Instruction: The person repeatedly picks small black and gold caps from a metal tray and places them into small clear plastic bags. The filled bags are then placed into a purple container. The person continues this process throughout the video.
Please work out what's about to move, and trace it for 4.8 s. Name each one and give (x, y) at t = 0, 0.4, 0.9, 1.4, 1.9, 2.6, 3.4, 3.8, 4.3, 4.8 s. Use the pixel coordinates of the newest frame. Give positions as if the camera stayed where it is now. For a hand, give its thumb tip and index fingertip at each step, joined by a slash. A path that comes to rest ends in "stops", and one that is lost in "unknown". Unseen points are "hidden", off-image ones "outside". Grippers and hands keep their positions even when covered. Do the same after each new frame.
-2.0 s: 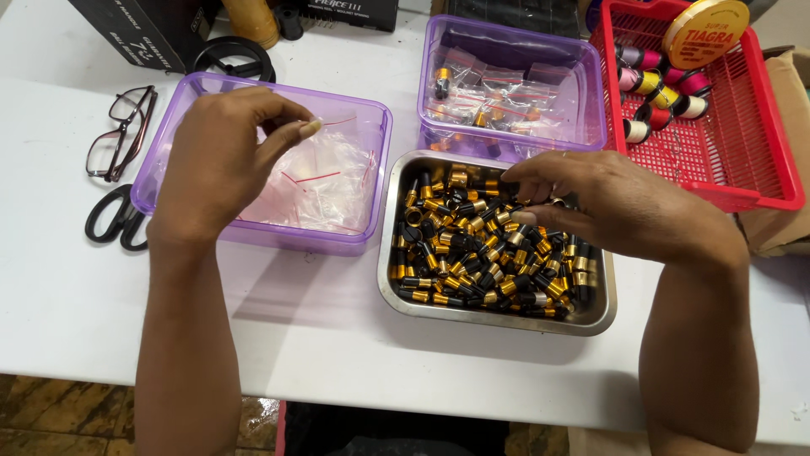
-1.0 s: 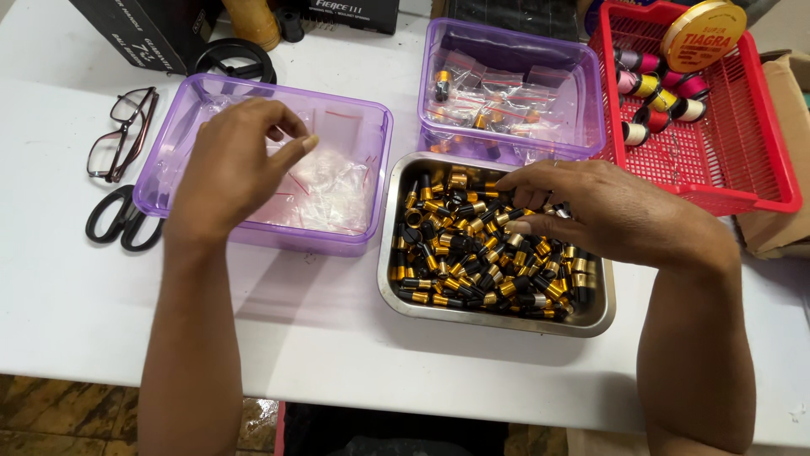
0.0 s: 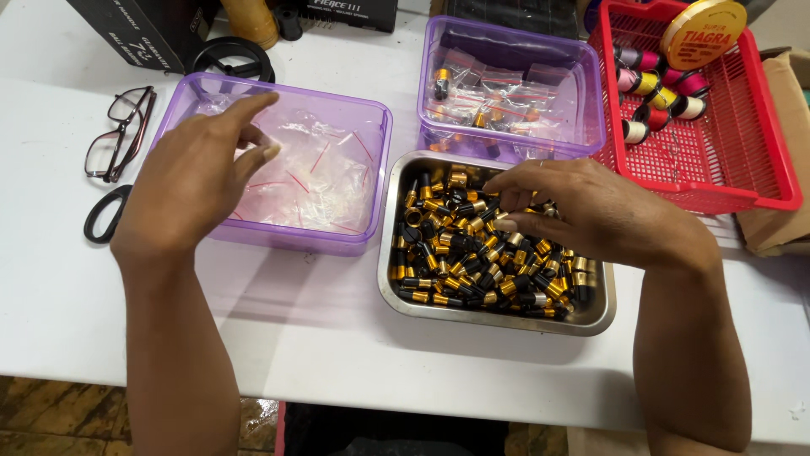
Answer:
small clear zip bag with red seal: hidden hidden hidden hidden hidden hidden (469, 150) (510, 229) (493, 232) (485, 221)
left hand: (268, 149)/(273, 98) (293, 228)/(303, 184) (310, 205)/(310, 191) (304, 151)/(284, 154) (287, 148)/(281, 111) (343, 172)/(330, 157) (485, 164)/(472, 107) (534, 209)/(524, 195) (501, 199)/(501, 185) (489, 196)/(482, 176)
right hand: (509, 225)/(492, 194) (507, 230)/(487, 193) (508, 231)/(490, 199) (501, 229)/(481, 197) (450, 261)/(427, 229) (461, 263)/(438, 231) (505, 175)/(506, 159) (538, 214)/(535, 198) (514, 218)/(516, 197) (511, 226)/(512, 208)

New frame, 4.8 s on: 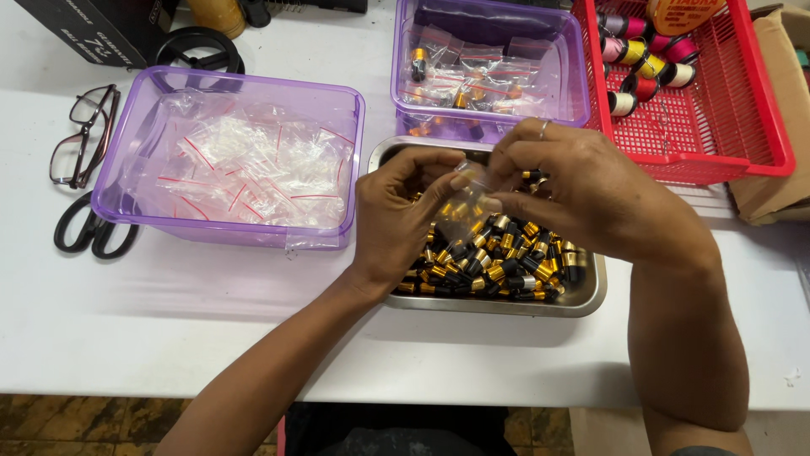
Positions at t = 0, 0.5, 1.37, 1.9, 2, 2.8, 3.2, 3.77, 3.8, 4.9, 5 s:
small clear zip bag with red seal: (463, 206) (456, 181) (387, 137) (409, 154) (412, 154) (426, 162) (431, 166) (481, 198) (481, 198) (482, 192) (481, 199)
left hand: (466, 180)/(458, 159) (473, 178)/(470, 144) (369, 121)/(397, 83) (406, 134)/(415, 98) (409, 135)/(420, 99) (432, 150)/(427, 107) (444, 164)/(430, 107) (505, 222)/(492, 157) (507, 225)/(493, 159) (501, 213)/(489, 154) (500, 212)/(490, 172)
right hand: (491, 209)/(491, 191) (478, 148)/(447, 150) (415, 216)/(386, 208) (428, 216)/(428, 218) (422, 222)/(429, 219) (383, 204)/(379, 166) (436, 197)/(425, 185) (562, 197)/(534, 152) (558, 198)/(532, 151) (513, 198)/(510, 183) (515, 194)/(509, 179)

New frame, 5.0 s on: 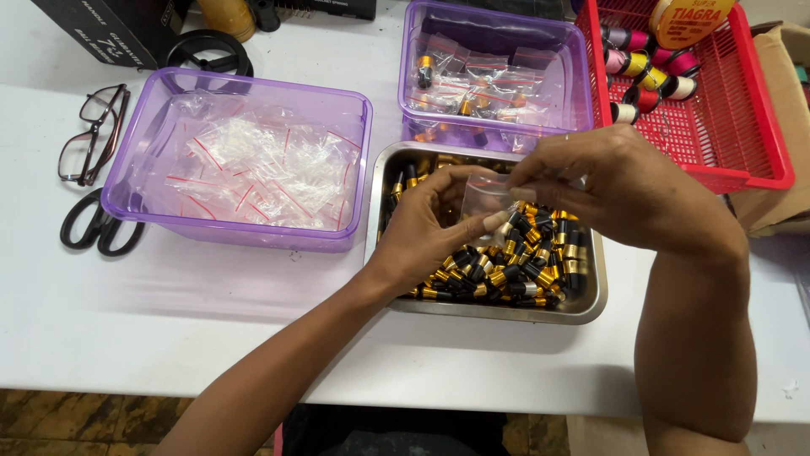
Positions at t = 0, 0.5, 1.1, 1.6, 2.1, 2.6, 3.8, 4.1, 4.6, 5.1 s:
small clear zip bag with red seal: (485, 206) (480, 195) (466, 189) (469, 190) (470, 192) (469, 195) (471, 218) (473, 206) (469, 225) (486, 231)
black and gold cap: hidden (471, 214) (459, 209) (461, 208) (465, 213) (465, 214) hidden hidden (464, 235) (478, 236)
left hand: (503, 219)/(494, 180) (507, 226)/(498, 207) (495, 208)/(488, 197) (498, 212)/(489, 199) (499, 217)/(495, 198) (503, 219)/(498, 204) (484, 202)/(495, 187) (473, 189)/(467, 184) (469, 187)/(469, 197) (486, 200)/(473, 201)
right hand: (518, 202)/(513, 187) (508, 183)/(503, 159) (491, 168)/(497, 175) (484, 169)/(493, 176) (474, 171)/(485, 179) (469, 175)/(472, 179) (501, 227)/(477, 212) (500, 214)/(498, 195) (485, 211)/(484, 199) (500, 219)/(499, 208)

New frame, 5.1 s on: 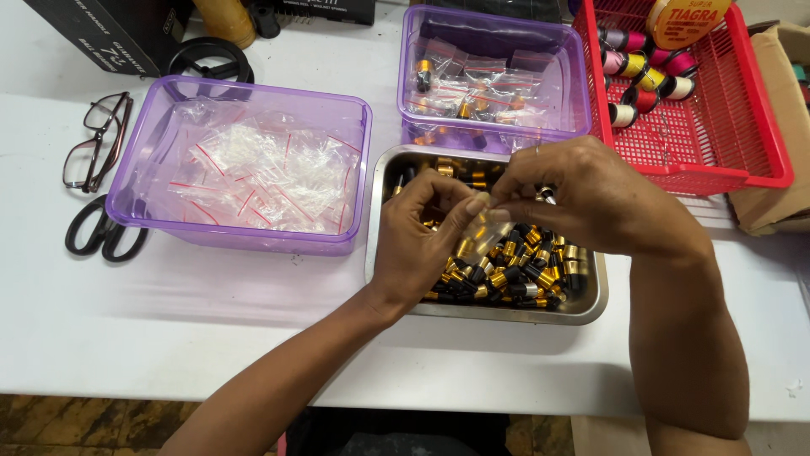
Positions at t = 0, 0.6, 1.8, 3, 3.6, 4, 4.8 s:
small clear zip bag with red seal: (485, 232) (575, 72) hidden hidden hidden hidden hidden
black and gold cap: (477, 237) (557, 83) hidden hidden hidden hidden hidden
small clear zip bag with red seal: hidden hidden hidden hidden hidden (337, 107) (503, 186)
left hand: (484, 202)/(472, 203) (419, 189)/(447, 199) (306, 197)/(274, 159) (308, 138)/(295, 139) (303, 145)/(289, 146) (332, 96)/(306, 68) (486, 179)/(451, 113)
right hand: (499, 220)/(497, 209) (606, 72)/(609, 77) (554, 150)/(549, 131) (564, 220)/(543, 173) (550, 230)/(532, 184) (516, 214)/(511, 182) (527, 187)/(524, 165)

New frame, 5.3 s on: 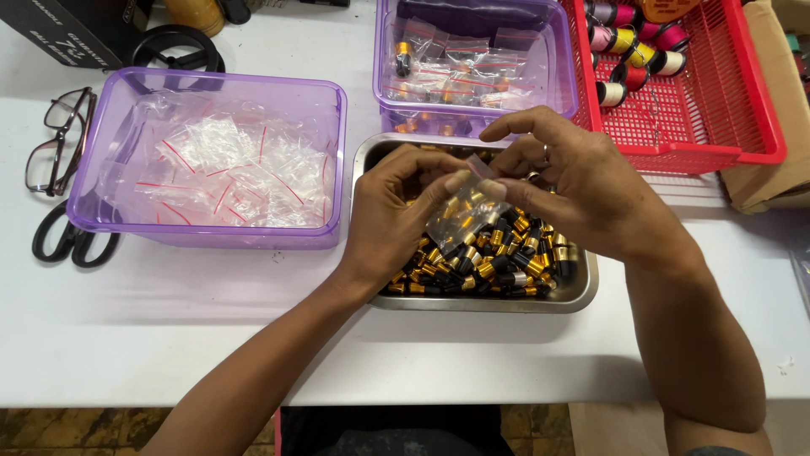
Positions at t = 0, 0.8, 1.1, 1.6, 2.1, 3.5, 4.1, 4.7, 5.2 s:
small clear zip bag with red seal: (464, 208) (448, 191) (455, 192) (443, 179) (430, 163) (414, 149) (421, 152) (410, 149) (415, 154)
left hand: (464, 179)/(465, 168) (440, 161)/(470, 165) (480, 200)/(474, 150) (467, 184)/(452, 128) (459, 174)/(434, 116) (438, 156)/(414, 100) (439, 158)/(428, 103) (423, 180)/(413, 89) (445, 176)/(420, 94)
right hand: (487, 196)/(483, 143) (470, 195)/(463, 180) (480, 191)/(457, 179) (517, 177)/(512, 157) (506, 217)/(513, 203) (478, 249)/(468, 230) (468, 221)/(462, 197) (431, 240)/(426, 207) (408, 229)/(399, 228)

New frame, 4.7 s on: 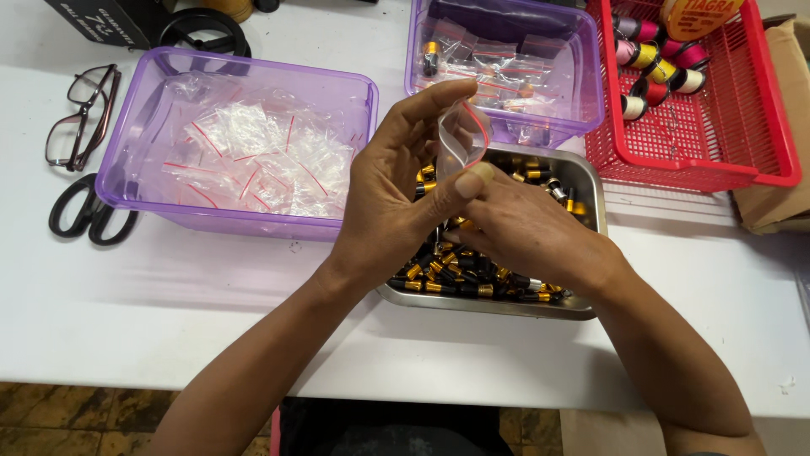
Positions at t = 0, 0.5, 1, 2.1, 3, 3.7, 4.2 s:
small clear zip bag with red seal: (461, 146) (461, 151) (477, 184) (480, 171) (474, 177) (482, 192) (476, 179)
black and gold cap: hidden hidden (544, 168) (469, 184) (465, 191) (473, 205) (473, 190)
left hand: (475, 177)/(466, 87) (492, 175)/(470, 93) (514, 208)/(501, 145) (499, 190)/(487, 173) (500, 194)/(486, 177) (508, 218)/(498, 194) (510, 201)/(499, 176)
right hand: (453, 240)/(450, 207) (434, 227)/(424, 225) (530, 193)/(530, 155) (516, 165)/(525, 152) (495, 166)/(504, 169) (485, 169)/(486, 175) (508, 167)/(509, 173)

